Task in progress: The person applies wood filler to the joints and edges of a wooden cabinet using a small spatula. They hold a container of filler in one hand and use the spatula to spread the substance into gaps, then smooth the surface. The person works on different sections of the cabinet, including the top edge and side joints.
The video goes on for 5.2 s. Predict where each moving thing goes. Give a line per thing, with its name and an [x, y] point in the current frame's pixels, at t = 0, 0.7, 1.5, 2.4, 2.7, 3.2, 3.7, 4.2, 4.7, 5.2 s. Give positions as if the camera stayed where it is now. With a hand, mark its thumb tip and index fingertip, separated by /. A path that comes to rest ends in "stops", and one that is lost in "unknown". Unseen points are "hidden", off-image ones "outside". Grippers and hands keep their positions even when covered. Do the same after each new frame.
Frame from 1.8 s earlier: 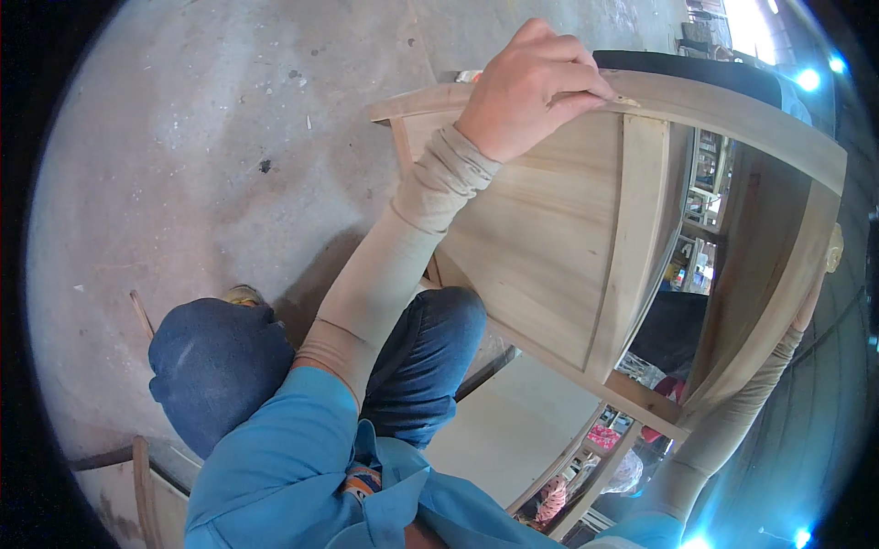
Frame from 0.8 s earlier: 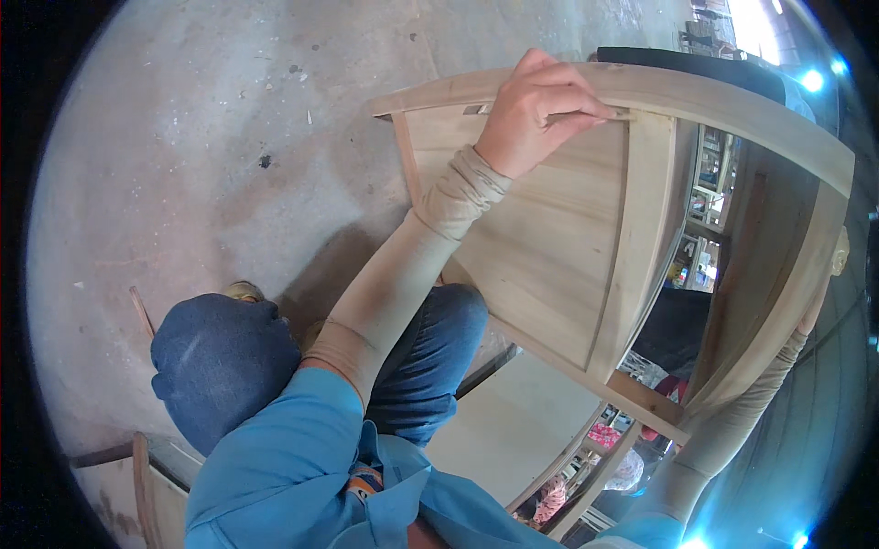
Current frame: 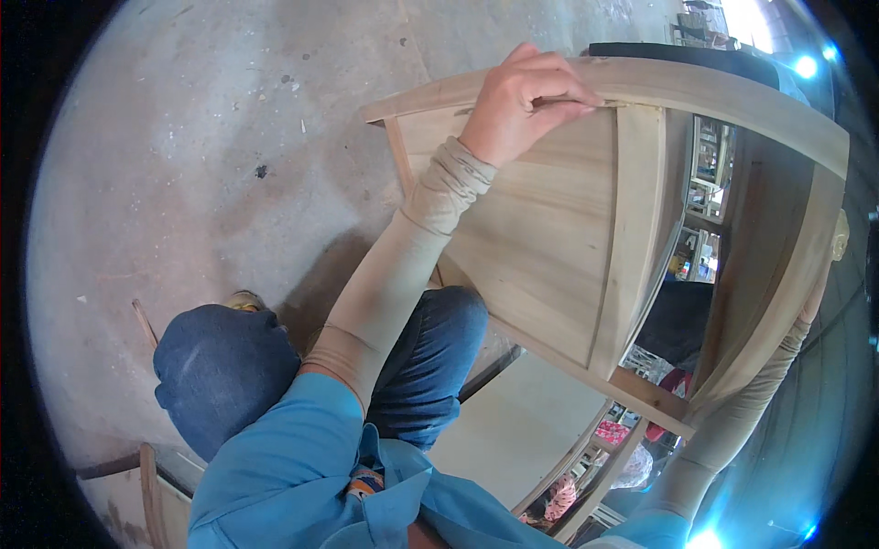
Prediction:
small metal spatula: [563, 100] [633, 102] [590, 45] [583, 50] [591, 84] [568, 47] [557, 69] [546, 76] [531, 72] [516, 64]
yellow wood filler container: hidden hidden [832, 231] [798, 190] [798, 189] [812, 192] [815, 205] [820, 215] stops
left hand: [582, 114]/[591, 105] [627, 102]/[630, 94] [665, 96]/[662, 86] [632, 90]/[639, 86] [630, 108]/[637, 102] [632, 79]/[638, 76] [601, 83]/[611, 75] [612, 93]/[619, 90] [595, 92]/[603, 86] [581, 90]/[587, 84]

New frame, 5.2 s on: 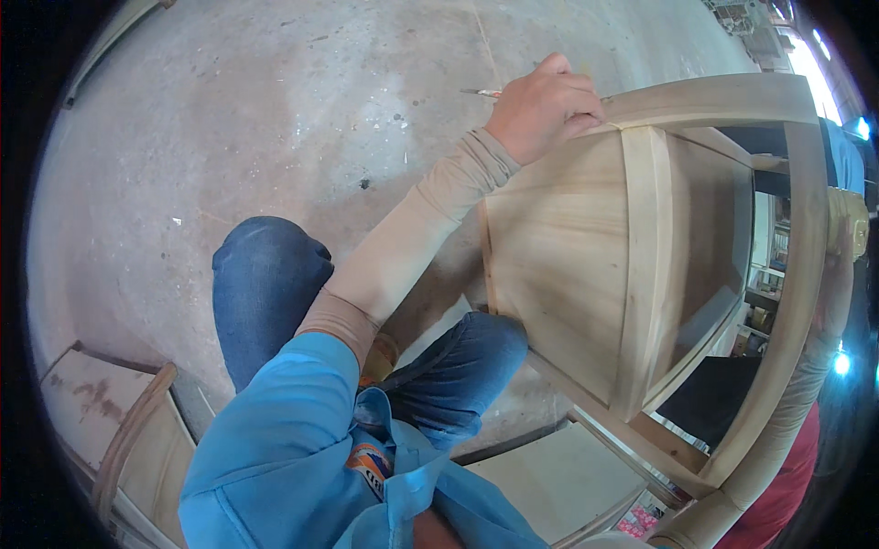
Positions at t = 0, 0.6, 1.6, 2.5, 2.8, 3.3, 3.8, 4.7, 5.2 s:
small metal spatula: [543, 107] [553, 112] [579, 96] [565, 33] [582, 34] [700, 116] [810, 191] [840, 184] [804, 82]
yellow wood filler container: [846, 225] [846, 221] [845, 216] [793, 418] [780, 428] [808, 366] stops
maroon sandpaper piece: hidden hidden hidden hidden hidden [824, 207] [824, 207] [837, 240] hidden
left hand: [592, 125]/[596, 120] [603, 126]/[610, 120] [586, 102]/[588, 97] [554, 36]/[556, 35] [565, 36]/[568, 35] [685, 108]/[690, 113] [793, 171]/[805, 172] [851, 205]/[849, 195] unknown
right hand: [806, 152]/[781, 133] [794, 157]/[769, 139] [842, 224]/[821, 199] [786, 425]/[789, 414] [770, 428]/[776, 424] [785, 365]/[793, 358] [795, 311]/[806, 290] [811, 241]/[814, 240] unknown

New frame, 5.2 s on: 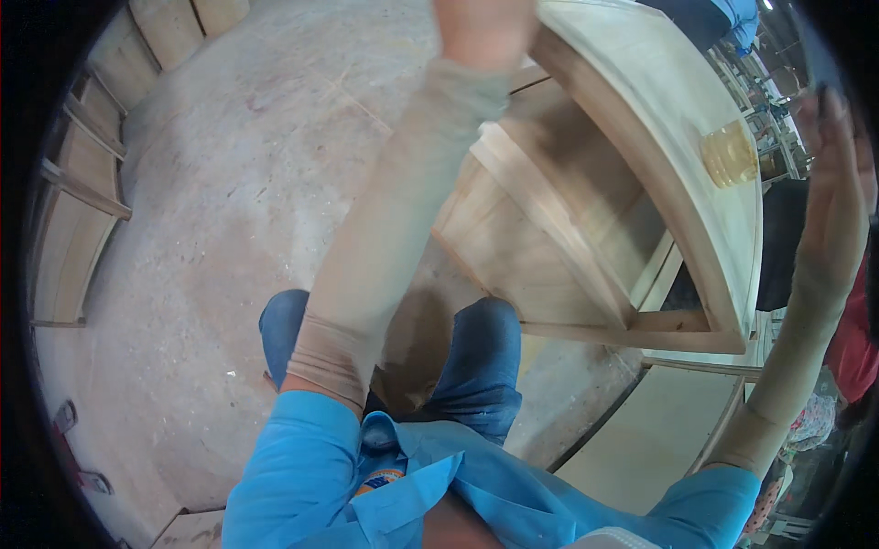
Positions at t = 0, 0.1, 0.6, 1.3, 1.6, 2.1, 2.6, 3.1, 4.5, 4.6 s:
small metal spatula: [476, 25] [435, 35] [420, 200] [451, 149] [465, 129] [489, 141] [444, 153] [465, 150] [461, 141] [458, 138]
maroon sandpaper piece: hidden [671, 80] [420, 184] [434, 145] [464, 116] [496, 123] [447, 146] [455, 129] [437, 129] [435, 128]
left hand: outside [473, 2]/[484, 8] [458, 188]/[455, 170] [464, 151]/[457, 142] [457, 132]/[462, 113] [476, 133]/[490, 125] [457, 143]/[448, 130] [474, 134]/[467, 124] stops

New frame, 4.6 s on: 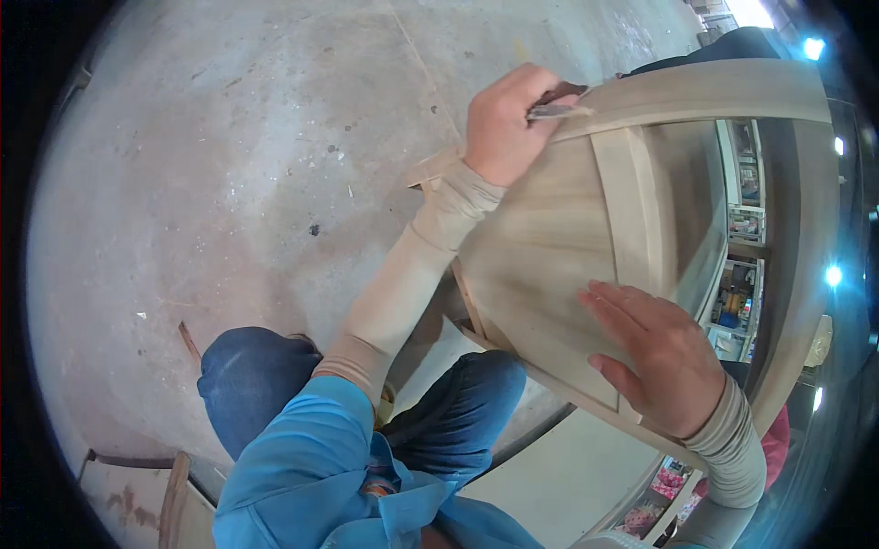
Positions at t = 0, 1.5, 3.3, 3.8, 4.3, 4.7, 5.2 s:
small metal spatula: [547, 111] [567, 159] hidden [544, 145] [600, 371] [525, 473] [540, 471]
maroon sandpaper piece: [563, 92] [581, 136] [453, 134] [586, 176] [604, 379] [538, 469] [549, 472]
left hand: [579, 111]/[566, 101] [583, 141]/[576, 132] [458, 77]/[451, 80] [609, 117]/[597, 110] [631, 362]/[625, 344] [544, 468]/[548, 462] [552, 476]/[556, 469]

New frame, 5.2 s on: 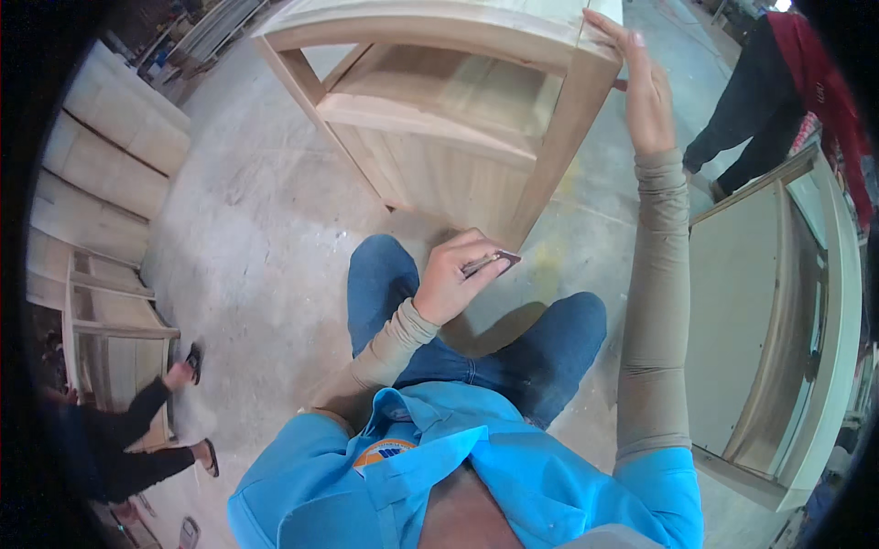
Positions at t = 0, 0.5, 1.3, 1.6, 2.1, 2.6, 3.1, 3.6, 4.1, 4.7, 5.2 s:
small metal spatula: [474, 265] [448, 257] [444, 168] [491, 154] outside outside outside outside [546, 118] [545, 104] [560, 94]
yellow wood filler container: outside outside outside outside outside outside outside outside [599, 219] [598, 193] [589, 179]
maroon sandpaper piece: [494, 264] [469, 255] [489, 210] [528, 213] [687, 83] [636, 32] [680, 59] [583, 191] [575, 276] [577, 239] [578, 225]
left hand: [502, 265]/[503, 258] [480, 256]/[480, 247] [506, 188]/[479, 161] [548, 189]/[523, 153] outside outside outside [516, 41]/outside [544, 167]/[552, 118] [541, 113]/[542, 106] [553, 103]/[548, 101]
right hand: [623, 33]/[590, 20] [568, 86]/[593, 19] [597, 138]/[643, 80] [525, 214]/[524, 165] [665, 82]/[667, 47] [618, 33]/outside [656, 51]/[668, 27] [618, 154]/[582, 121] [631, 213]/[586, 180] [625, 187]/[581, 156] [620, 171]/[581, 148]

